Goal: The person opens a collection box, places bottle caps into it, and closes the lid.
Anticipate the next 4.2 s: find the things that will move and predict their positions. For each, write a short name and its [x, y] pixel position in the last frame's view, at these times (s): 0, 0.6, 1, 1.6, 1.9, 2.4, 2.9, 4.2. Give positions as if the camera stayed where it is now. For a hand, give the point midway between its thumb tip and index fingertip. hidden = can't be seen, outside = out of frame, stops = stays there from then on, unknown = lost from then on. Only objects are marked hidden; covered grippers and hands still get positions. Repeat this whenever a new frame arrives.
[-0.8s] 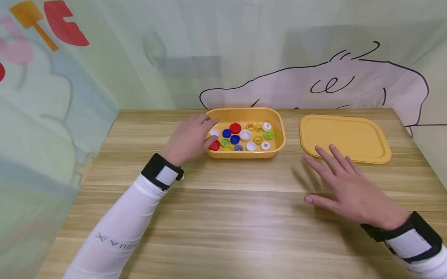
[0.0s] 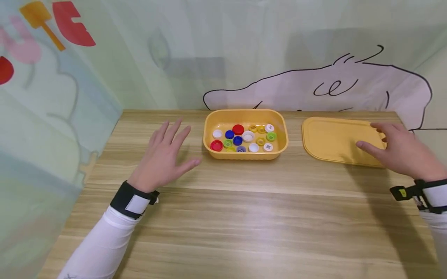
yellow plastic lid: [347, 142] [347, 142] [350, 146] [335, 169] [318, 181] [285, 188] [266, 190] [258, 179]
left hand: [200, 145] [192, 155] [191, 156] [191, 159] [195, 163] [218, 180] [224, 180] [212, 173]
right hand: [369, 136] [397, 145] [398, 148] [375, 161] [357, 169] [324, 177] [307, 183] [310, 173]

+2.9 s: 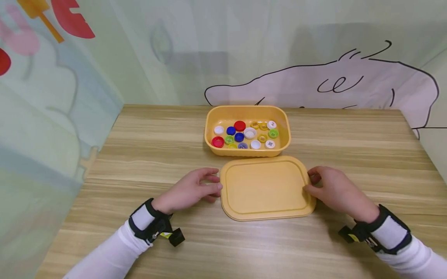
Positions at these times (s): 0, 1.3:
yellow plastic lid: [267, 188] [260, 177]
left hand: [225, 178] [213, 170]
right hand: [309, 182] [312, 171]

